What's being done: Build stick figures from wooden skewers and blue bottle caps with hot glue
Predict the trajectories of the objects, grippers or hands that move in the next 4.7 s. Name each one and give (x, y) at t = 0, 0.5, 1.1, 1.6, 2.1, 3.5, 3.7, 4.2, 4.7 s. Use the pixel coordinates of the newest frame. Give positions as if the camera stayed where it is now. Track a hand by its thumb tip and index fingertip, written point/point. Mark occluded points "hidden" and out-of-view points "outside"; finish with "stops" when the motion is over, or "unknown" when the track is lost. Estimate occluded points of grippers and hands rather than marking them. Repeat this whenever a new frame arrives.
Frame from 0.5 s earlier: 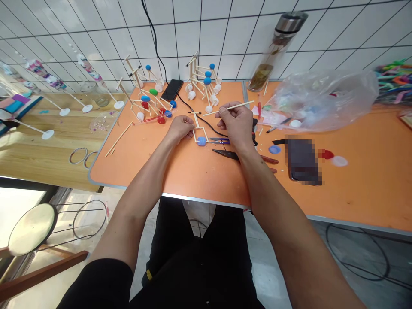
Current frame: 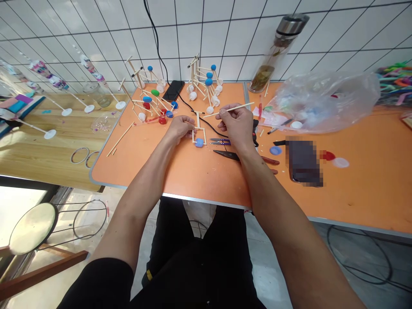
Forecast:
wooden skewer: (229, 110) (228, 110) (223, 112) (214, 111) (209, 112) (207, 114) (206, 113) (209, 102) (209, 93)
left hand: (194, 130)/(194, 123) (188, 137)/(190, 125) (196, 123)/(198, 121) (196, 114)/(195, 116) (188, 106)/(188, 109) (188, 105)/(188, 110) (188, 105)/(187, 109) (196, 94)/(195, 96) (201, 86)/(199, 87)
right hand: (217, 107)/(222, 111) (217, 107)/(222, 111) (213, 109)/(218, 113) (220, 105)/(225, 109) (218, 115)/(217, 116) (215, 118)/(213, 119) (215, 118)/(213, 120) (218, 105)/(216, 108) (218, 97)/(216, 101)

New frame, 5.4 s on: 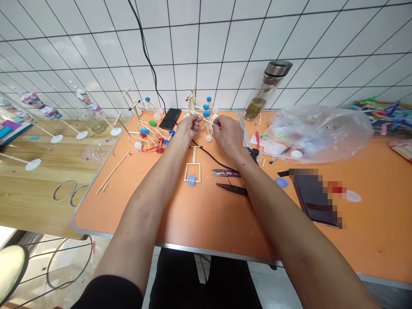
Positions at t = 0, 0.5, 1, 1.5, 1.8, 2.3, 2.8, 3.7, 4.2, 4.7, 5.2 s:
wooden skewer: (207, 120) (206, 120) (205, 120) (205, 120) (205, 120) (205, 120) (202, 120) (205, 139) (206, 146) (206, 152) (205, 151)
left hand: (199, 114)/(198, 114) (199, 115)/(198, 115) (199, 118)/(199, 116) (202, 119)/(202, 118) (204, 120)/(202, 119) (204, 122)/(202, 120) (205, 122)/(201, 124) (199, 141)/(194, 140) (205, 149)/(210, 149) (201, 153)/(204, 156) (197, 154)/(200, 156)
right hand: (216, 125)/(212, 127) (215, 124)/(211, 126) (214, 124)/(211, 126) (214, 123)/(211, 126) (214, 123)/(211, 126) (213, 123)/(210, 126) (210, 124)/(204, 124) (218, 144)/(212, 143) (215, 149)/(211, 149) (211, 152)/(206, 152) (210, 153)/(205, 153)

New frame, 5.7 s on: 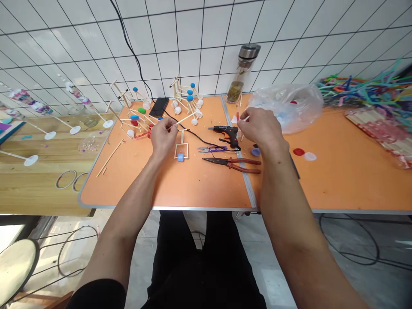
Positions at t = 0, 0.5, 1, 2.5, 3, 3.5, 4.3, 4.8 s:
wooden skewer: (183, 119) (186, 121) (189, 122) (173, 117) (175, 116) (178, 117) stops
red-handled needle-nose pliers: (230, 162) (230, 162) (230, 162) (215, 136) (219, 173) stops
purple thread snips: (213, 149) (213, 149) (213, 149) (213, 149) (213, 149) (207, 151) (249, 119) (245, 123)
right hand: (242, 123)/(239, 121) (231, 142)/(233, 142) (235, 136)/(234, 132) (210, 146)/(211, 151) (221, 173)/(224, 171) (217, 151)/(213, 151) (246, 112)/(246, 108) (229, 184)/(228, 174)

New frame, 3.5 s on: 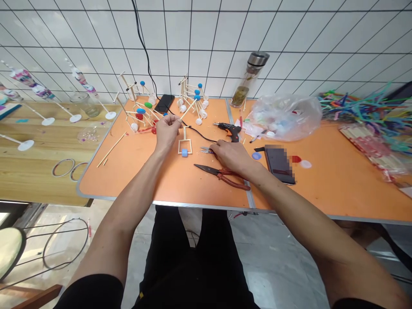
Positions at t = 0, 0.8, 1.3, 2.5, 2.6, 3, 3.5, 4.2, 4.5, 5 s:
wooden skewer: (185, 114) (186, 113) (187, 115) (198, 119) (200, 122) (204, 122) (183, 112) (200, 118) (191, 110) (196, 117)
red-handled needle-nose pliers: (220, 174) (220, 174) (220, 173) (208, 134) (209, 136) (203, 136) (204, 132) (204, 134) (212, 134) (208, 138)
purple thread snips: (210, 150) (252, 123) (249, 126) stops
left hand: (179, 122)/(180, 122) (179, 122)/(180, 122) (182, 122)/(182, 124) (199, 127)/(194, 129) (201, 129)/(196, 132) (201, 127)/(195, 129) (186, 116)/(181, 119) (200, 124)/(195, 125) (192, 119)/(187, 122) (196, 124)/(191, 126)
right hand: (219, 151)/(215, 151) (250, 116)/(250, 112) (229, 184)/(228, 174) (208, 137)/(203, 150) (210, 137)/(204, 151) (198, 148)/(202, 148) (205, 141)/(201, 145) (203, 151)/(203, 143) (207, 140)/(207, 146) (204, 145)/(203, 147)

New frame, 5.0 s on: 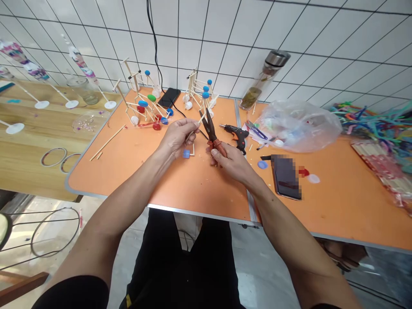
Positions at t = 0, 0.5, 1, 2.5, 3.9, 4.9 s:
wooden skewer: (203, 117) (210, 125) (211, 129) (209, 132) (206, 135) (197, 135)
left hand: (202, 124)/(196, 126) (206, 131)/(201, 133) (206, 135)/(202, 136) (205, 135)/(203, 137) (212, 130)/(207, 135) (206, 132)/(203, 134)

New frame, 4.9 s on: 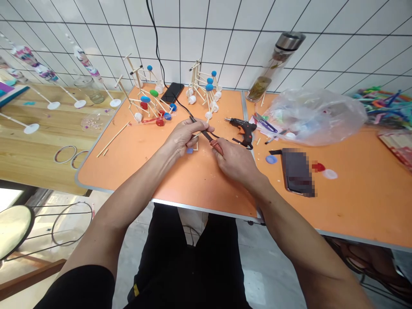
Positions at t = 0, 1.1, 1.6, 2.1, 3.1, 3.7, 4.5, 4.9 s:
wooden skewer: (200, 130) (202, 119) (207, 125) (187, 107) (224, 139) (224, 140) (219, 141) (225, 138)
red-handled needle-nose pliers: (209, 138) (219, 137) (227, 135) (221, 148) (209, 174) stops
left hand: (209, 126)/(206, 128) (207, 120)/(206, 121) (209, 133)/(204, 132) (193, 109)/(186, 111) (221, 146)/(218, 144) (226, 132)/(224, 115) (230, 132)/(225, 114) (232, 139)/(226, 146)
right hand: (214, 149)/(212, 148) (229, 147)/(217, 140) (239, 140)/(225, 135) unknown

